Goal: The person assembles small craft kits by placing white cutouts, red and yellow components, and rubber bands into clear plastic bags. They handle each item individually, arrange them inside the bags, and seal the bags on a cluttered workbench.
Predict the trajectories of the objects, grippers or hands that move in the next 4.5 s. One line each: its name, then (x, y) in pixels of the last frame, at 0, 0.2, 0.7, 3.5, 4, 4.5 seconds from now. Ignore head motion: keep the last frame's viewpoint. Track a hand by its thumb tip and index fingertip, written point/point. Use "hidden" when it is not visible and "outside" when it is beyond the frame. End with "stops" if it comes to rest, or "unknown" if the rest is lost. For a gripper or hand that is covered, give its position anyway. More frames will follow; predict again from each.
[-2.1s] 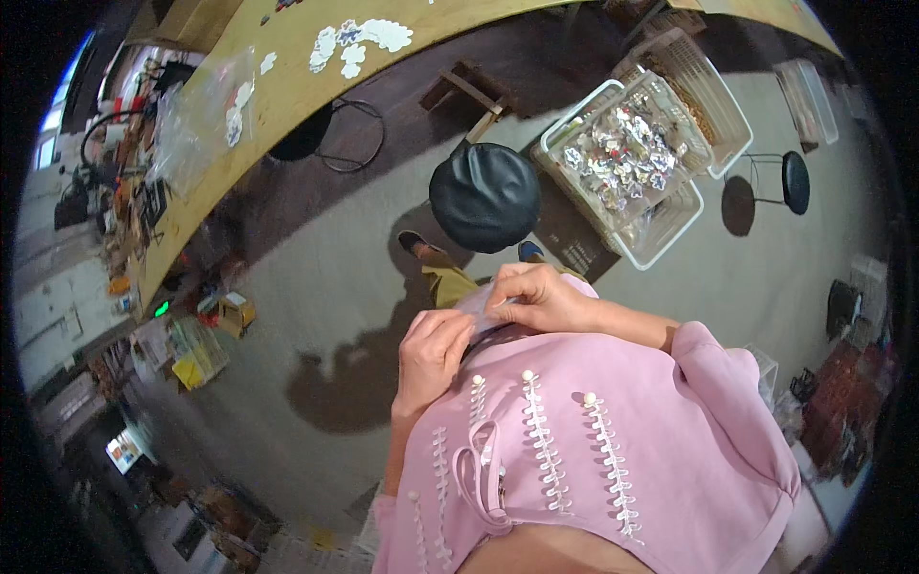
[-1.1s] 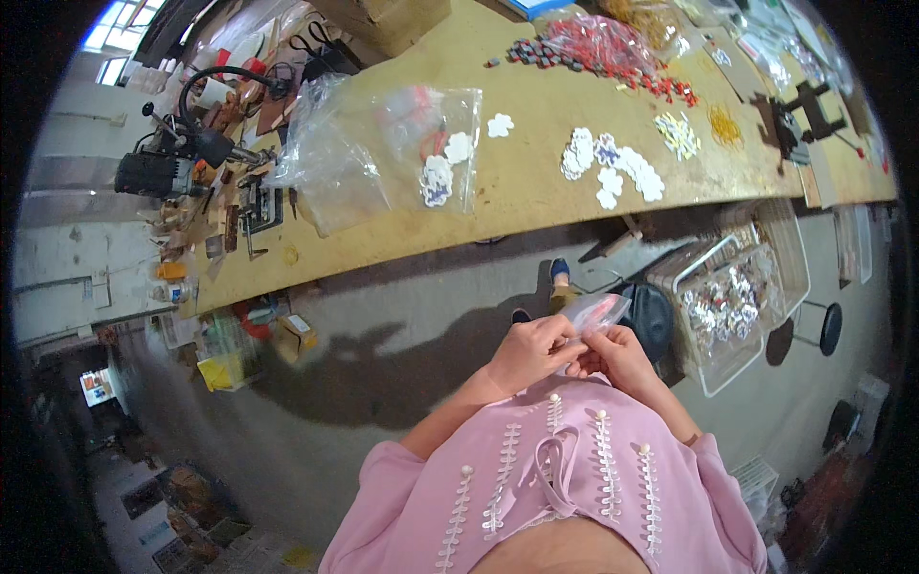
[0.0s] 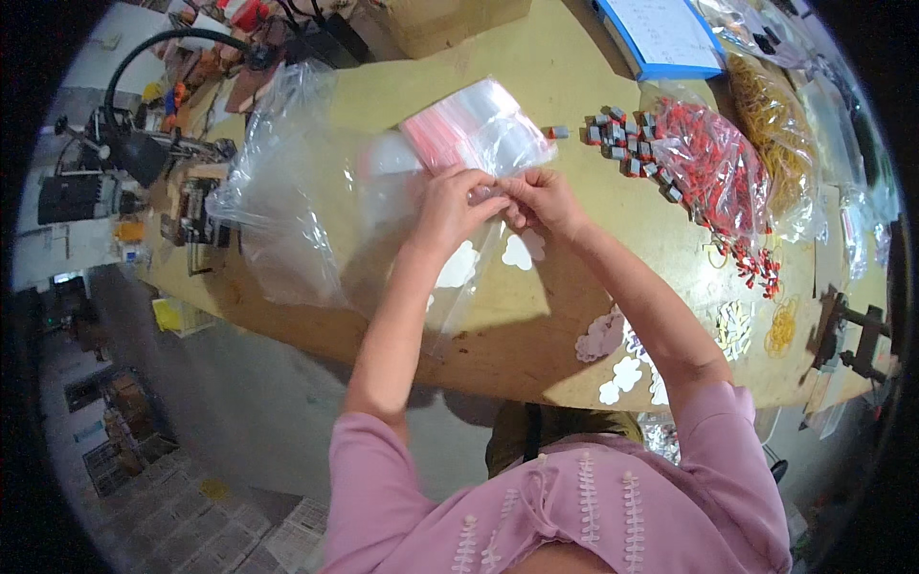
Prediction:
left hand: (498, 197)/(490, 182) (505, 184)/(498, 180) (470, 112)/(469, 109) unknown
right hand: (499, 178)/(500, 195) (510, 170)/(512, 189) (519, 143)/(526, 132) (721, 354)/(725, 347) (724, 355)/(726, 346) (729, 378)/(729, 362)

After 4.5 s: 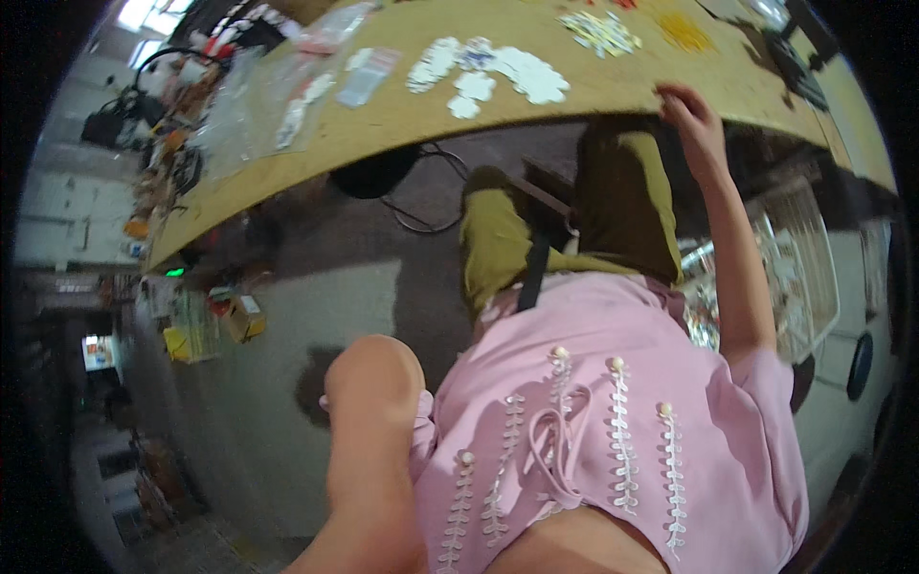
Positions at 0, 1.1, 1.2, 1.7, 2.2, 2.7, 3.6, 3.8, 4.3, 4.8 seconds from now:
small clear zip bag: hidden hidden hidden hidden hidden hidden hidden hidden (352, 75) (547, 119)
right hand: (667, 94)/(656, 84) (591, 182)/(577, 185) (598, 182)/(591, 181) (615, 189)/(599, 160) (599, 181)/(574, 147) (621, 199)/(599, 184) (584, 204)/(572, 202) (596, 205)/(584, 201) (577, 199)/(568, 204) (571, 124)/(560, 142)

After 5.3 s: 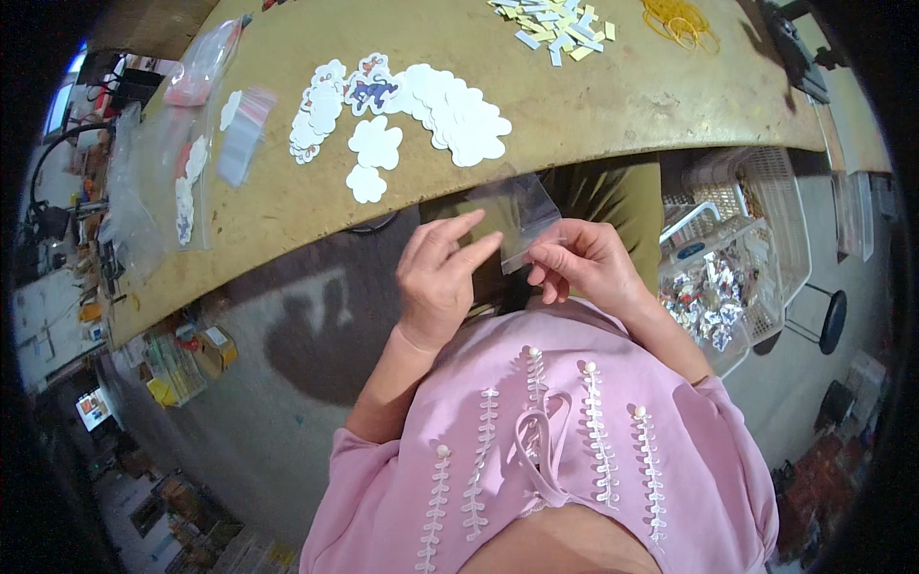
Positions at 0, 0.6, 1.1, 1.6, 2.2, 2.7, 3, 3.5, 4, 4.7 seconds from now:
small clear zip bag: (514, 218) (534, 223) (534, 234) (541, 247) (539, 237) (524, 214) (529, 225) (528, 246) (525, 244) (518, 247)
white cutout with purple print: hidden hidden hidden (477, 136) (474, 134) (505, 173) (524, 215) (527, 244) (528, 238) hidden
left hand: (473, 251)/(490, 235) (507, 233)/(511, 231) (516, 261)/(510, 256) (477, 175)/(475, 139) (462, 164)/(467, 150) (469, 183)/(463, 174) (497, 221)/(499, 207) (503, 250)/(505, 240) (506, 237)/(510, 224) (465, 254)/(468, 245)
right hand: (533, 245)/(529, 259) (522, 252)/(532, 275) (564, 246)/(560, 221) (561, 271)/(552, 258) (563, 265)/(551, 253) (560, 245)/(545, 230) (552, 247)/(539, 231) (544, 267)/(526, 252) (536, 267)/(515, 252) (485, 266)/(491, 257)

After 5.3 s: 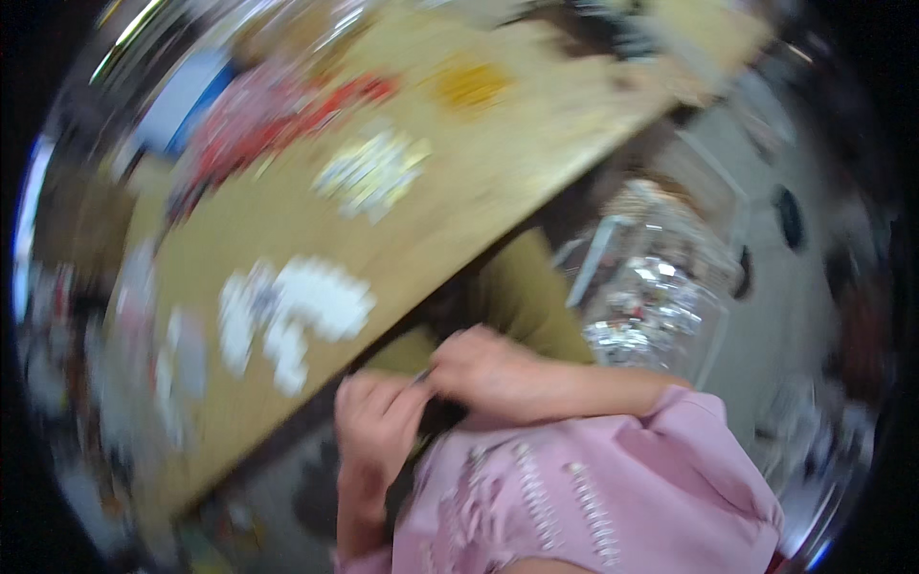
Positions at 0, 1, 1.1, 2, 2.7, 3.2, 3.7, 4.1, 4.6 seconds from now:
small clear zip bag: (422, 377) (423, 383) (425, 382) (385, 390) (414, 381) (433, 349) (431, 349) (441, 351) (445, 345)
small white cutout with orange print: (290, 375) (291, 384) (288, 385) (314, 406) hidden hidden hidden hidden hidden
bunch of gray and red components: (177, 205) (177, 205) (177, 205) (177, 205) (177, 205) (177, 205) (199, 191) (204, 230) (198, 238)
left hand: (418, 400)/(422, 391) (316, 390)/(301, 372) (319, 393)/(300, 377) (341, 398)/(320, 390) (365, 365)/(372, 346) (169, 219)/(155, 223) (200, 188)/(202, 176) (212, 223)/(211, 206) (245, 190)/(240, 183)
right hand: (452, 400)/(445, 393) (456, 383)/(442, 379) (459, 386)/(445, 381) (423, 398)/(408, 385) (444, 382)/(430, 374) (464, 351)/(449, 345) (460, 350)/(448, 343) (471, 358)/(457, 353) (478, 350)/(468, 343)

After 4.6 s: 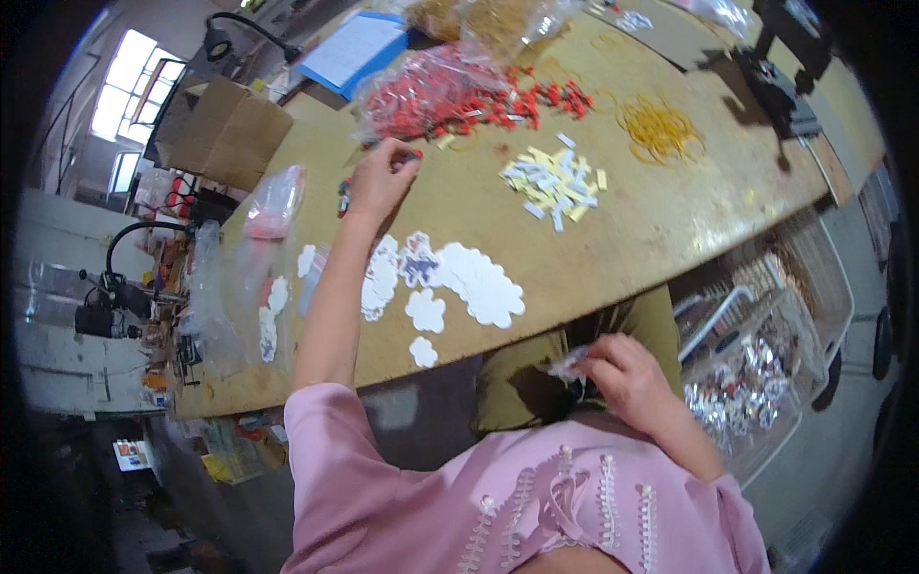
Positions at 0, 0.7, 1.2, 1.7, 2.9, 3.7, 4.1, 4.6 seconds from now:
small clear zip bag: (569, 364) (549, 358) (569, 361) (561, 342) (572, 347) (584, 350) (578, 359) (570, 370)
gray and red component: (404, 156) (552, 355) hidden hidden hidden hidden hidden hidden
small red pin: hidden hidden (432, 136) (563, 325) hidden hidden hidden hidden
yellow rubber band: (459, 139) (459, 139) (459, 139) (459, 139) (466, 163) (499, 209) (620, 360) (576, 375)
left hand: (415, 162)/(411, 154) (543, 334)/(561, 315) (427, 142)/(426, 134) (553, 333)/(558, 319) (457, 154)/(449, 145) (476, 192)/(474, 173) (580, 373)/(578, 348) (550, 399)/(555, 391)
right hand: (595, 379)/(590, 370) (581, 378)/(567, 366) (594, 375)/(588, 367) (579, 357)/(573, 341) (600, 364)/(594, 352) (607, 371)/(609, 356) (587, 389)/(592, 377) (584, 395)/(585, 382)

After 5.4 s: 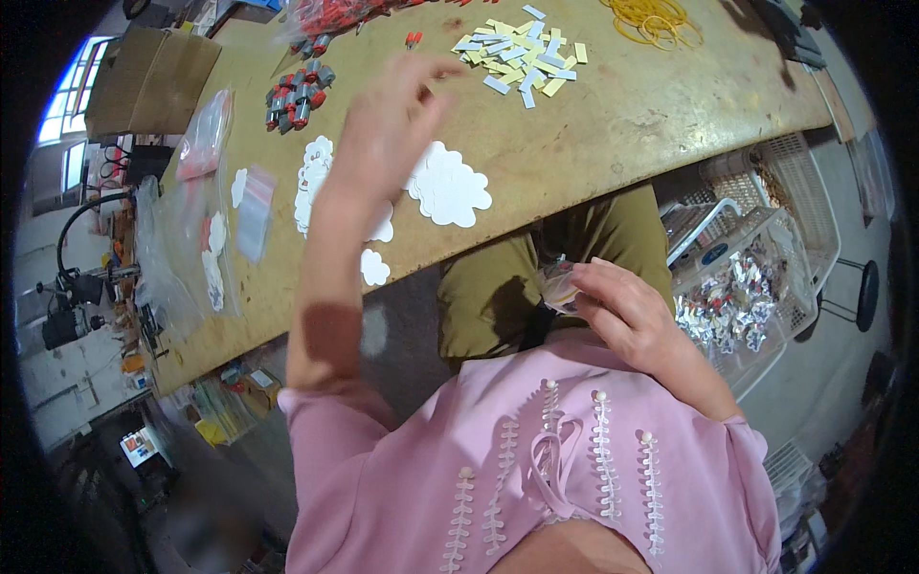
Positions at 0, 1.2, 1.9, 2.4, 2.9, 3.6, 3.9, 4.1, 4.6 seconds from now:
small clear zip bag: (561, 286) (596, 299) (547, 267) (555, 285) (550, 281) hidden hidden hidden hidden
yellow rubber band: (559, 291) (600, 305) (549, 274) (552, 301) hidden hidden hidden hidden hidden
small clear zip bag: hidden hidden hidden hidden hidden hidden (267, 196) (261, 198) (499, 299)
left hand: (453, 96)/(454, 77) (477, 105)/(481, 90) (530, 281)/(536, 240) (524, 281)/(527, 277) (542, 273)/(546, 265) (350, 224)/(354, 224) (258, 202)/(252, 212) (254, 207)/(253, 212) (476, 306)/(467, 303)
right hand: (583, 313)/(586, 303) (619, 326)/(622, 316) (572, 293)/(574, 277) (584, 285)/(585, 268) (575, 279)/(577, 272) (760, 254)/(760, 249) (719, 239)/(718, 234) (668, 228)/(661, 220) (517, 301)/(513, 295)

